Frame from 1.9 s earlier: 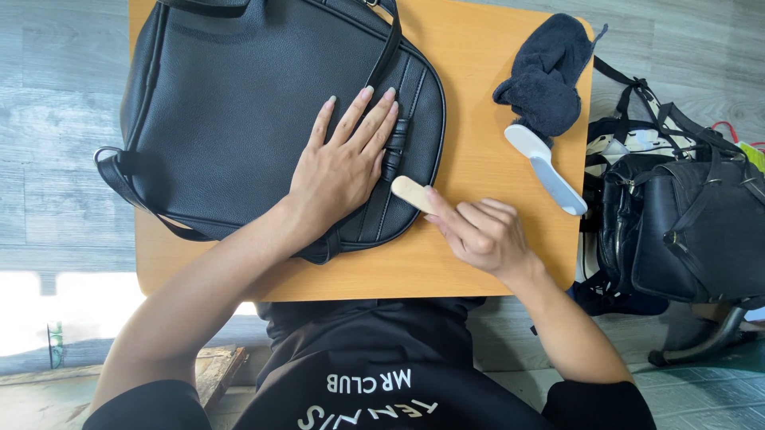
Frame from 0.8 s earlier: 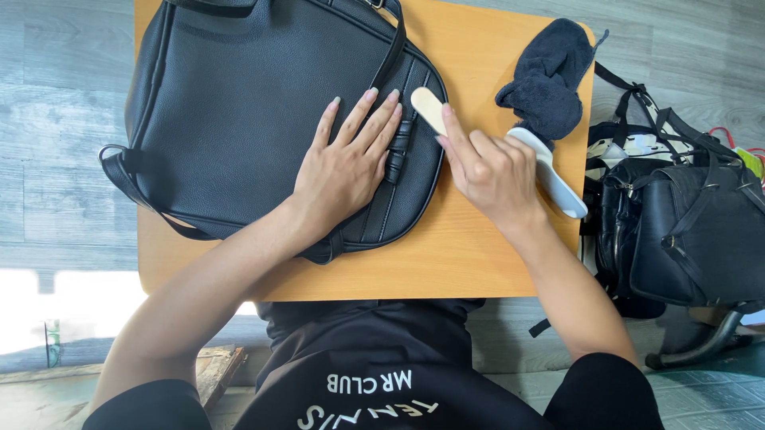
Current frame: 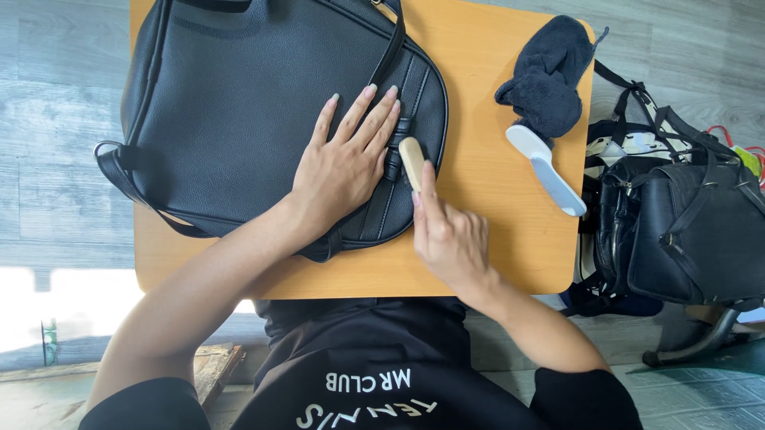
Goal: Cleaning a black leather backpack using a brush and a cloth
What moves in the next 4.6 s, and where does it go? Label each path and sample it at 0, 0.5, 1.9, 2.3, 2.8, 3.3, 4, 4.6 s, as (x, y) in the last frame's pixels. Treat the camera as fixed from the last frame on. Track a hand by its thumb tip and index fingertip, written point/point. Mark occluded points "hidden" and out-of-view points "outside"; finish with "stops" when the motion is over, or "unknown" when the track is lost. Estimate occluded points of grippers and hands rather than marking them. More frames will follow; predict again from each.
wooden brush: (421, 182) (413, 235) (447, 134) (424, 132) (412, 179) (456, 184) (420, 159) (426, 216)
right hand: (421, 197)/(423, 158) (426, 252)/(412, 220) (450, 151)/(462, 96) (416, 155)/(433, 109) (408, 197)/(423, 154) (452, 207)/(464, 157) (415, 177)/(432, 135) (422, 242)/(419, 190)

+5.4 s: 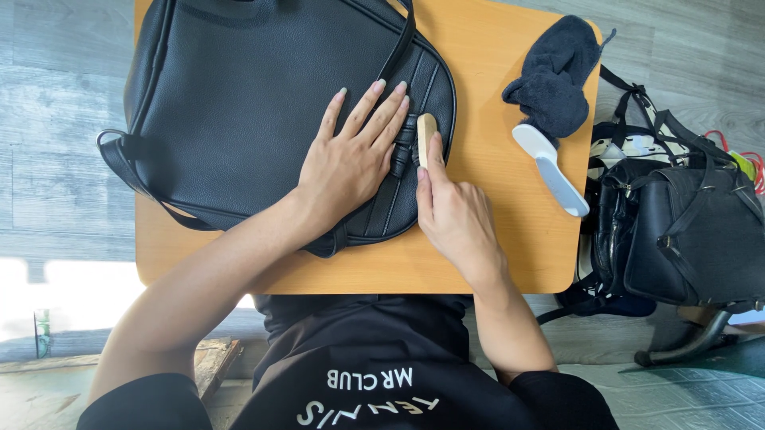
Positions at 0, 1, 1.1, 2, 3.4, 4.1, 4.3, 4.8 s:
wooden brush: (426, 156) (450, 134) (448, 157) (459, 151) (498, 176) (513, 183) stops
dark navy cloth: (555, 76) (555, 76) (555, 76) (555, 76) (555, 76) (555, 76) (555, 64) (501, 69)
right hand: (429, 174)/(433, 135) (447, 158)/(458, 111) (444, 180)/(453, 139) (455, 178)/(466, 138) (491, 188)/(496, 152) (533, 84)/(583, 45) (508, 100)/(540, 55) (488, 62)/(502, 29)

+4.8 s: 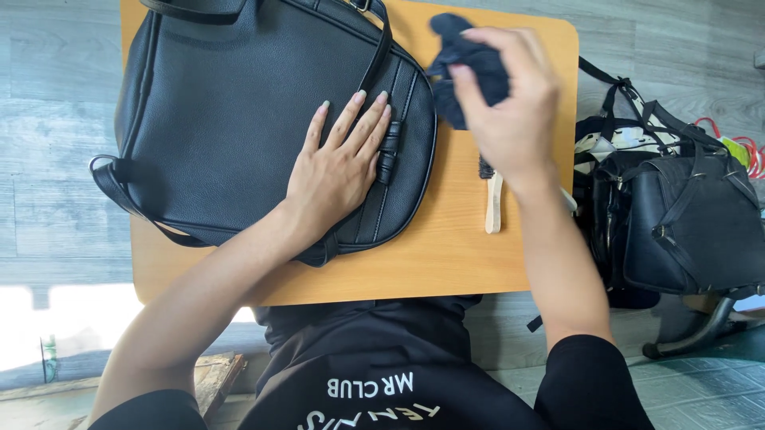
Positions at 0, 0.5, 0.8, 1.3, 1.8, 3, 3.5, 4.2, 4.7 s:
dark navy cloth: (470, 74) (417, 113) (402, 172) (410, 98) (414, 98) (403, 92) (392, 179) (382, 218) (379, 222)
right hand: (459, 68)/(468, 36) (404, 147)/(403, 124) (398, 198)/(383, 179) (407, 136)/(400, 111) (416, 124)/(402, 102) (428, 117)/(412, 96) (397, 220)/(384, 200) (392, 257)/(377, 239) (404, 247)/(384, 241)

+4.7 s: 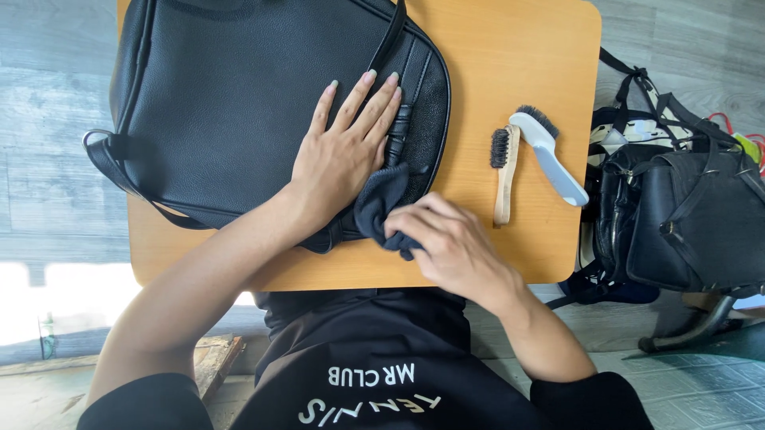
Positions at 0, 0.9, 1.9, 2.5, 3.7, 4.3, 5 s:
dark navy cloth: (386, 209) (408, 75) (444, 127) (535, 45) (569, 45) stops
left hand: (385, 137)/(395, 87) (387, 140)/(396, 93) (381, 146)/(394, 104) (387, 142)/(397, 91) (413, 120)/(373, 54) (455, 190)/(435, 97) (393, 214)/(400, 167)
right hand: (411, 235)/(390, 228) (460, 80)/(433, 64) (455, 149)/(449, 124) (517, 85)/(527, 39) (499, 92)/(499, 84) (495, 99)/(496, 88) (495, 98)/(493, 95)

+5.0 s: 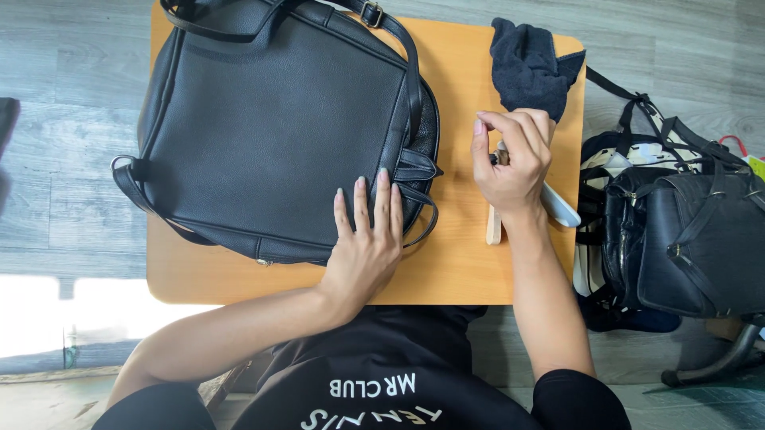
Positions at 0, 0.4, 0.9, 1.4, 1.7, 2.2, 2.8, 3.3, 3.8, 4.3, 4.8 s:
black leather backpack: (287, 134) (293, 131) (196, 69) (285, 64) (324, 77) (334, 86) (341, 91) (347, 86) (360, 100) (357, 100) (364, 108)
wooden brush: (494, 215) (494, 215) (494, 215) (494, 215) (494, 215) (494, 215) (494, 215) (494, 215) (494, 215) (494, 215) (506, 199)
left hand: (389, 228)/(395, 183) (382, 219)/(399, 188) outside (240, 134)/(193, 106) (267, 160)/(243, 136) (278, 211)/(264, 194) (264, 71)/(197, 21) (272, 17)/outside (279, 55)/(248, 14) (306, 73)/(279, 14) (299, 72)/(268, 30)
right hand: (479, 118)/(476, 116) (483, 115)/(479, 113) (489, 120)/(490, 114) (447, 146)/(454, 118) (441, 163)/(455, 128) (427, 205)/(441, 197) (414, 204)/(415, 204) (398, 188)/(405, 194) (395, 180)/(392, 193) (493, 187)/(499, 163) (497, 213)/(515, 205)

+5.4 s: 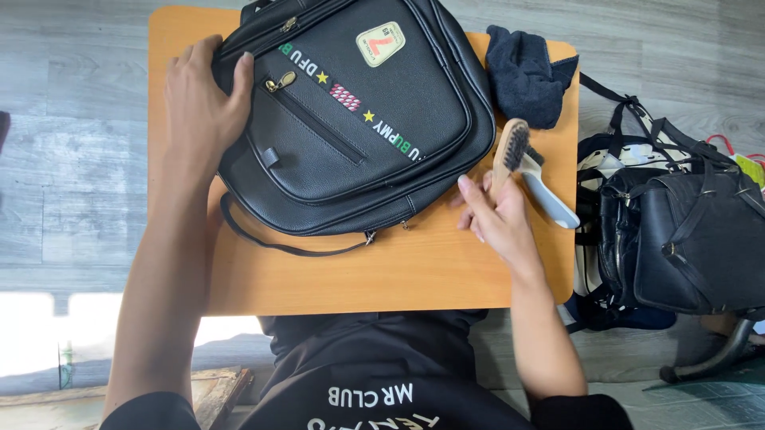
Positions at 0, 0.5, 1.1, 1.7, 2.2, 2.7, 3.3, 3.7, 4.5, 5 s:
wooden brush: (504, 165) (522, 140) (537, 148) (395, 187) (402, 175) (459, 130) (348, 216) (364, 193) (408, 126) (365, 146)
left hand: (246, 59)/(219, 41) (250, 69)/(225, 71) (315, 102)/(305, 57) (320, 103)/(309, 55) (322, 102)/(311, 55) (322, 104)/(311, 58) (323, 103)/(312, 57) (325, 103)/(312, 55) (325, 102)/(314, 55) (273, 54)/(280, 21)
right hand: (464, 184)/(479, 191) (464, 174)/(493, 172) (494, 162)/(506, 159) (409, 197)/(402, 153) (418, 184)/(405, 158) (476, 149)/(466, 117) (374, 228)/(347, 207) (376, 202)/(366, 170) (419, 145)/(419, 96) (382, 164)/(370, 124)

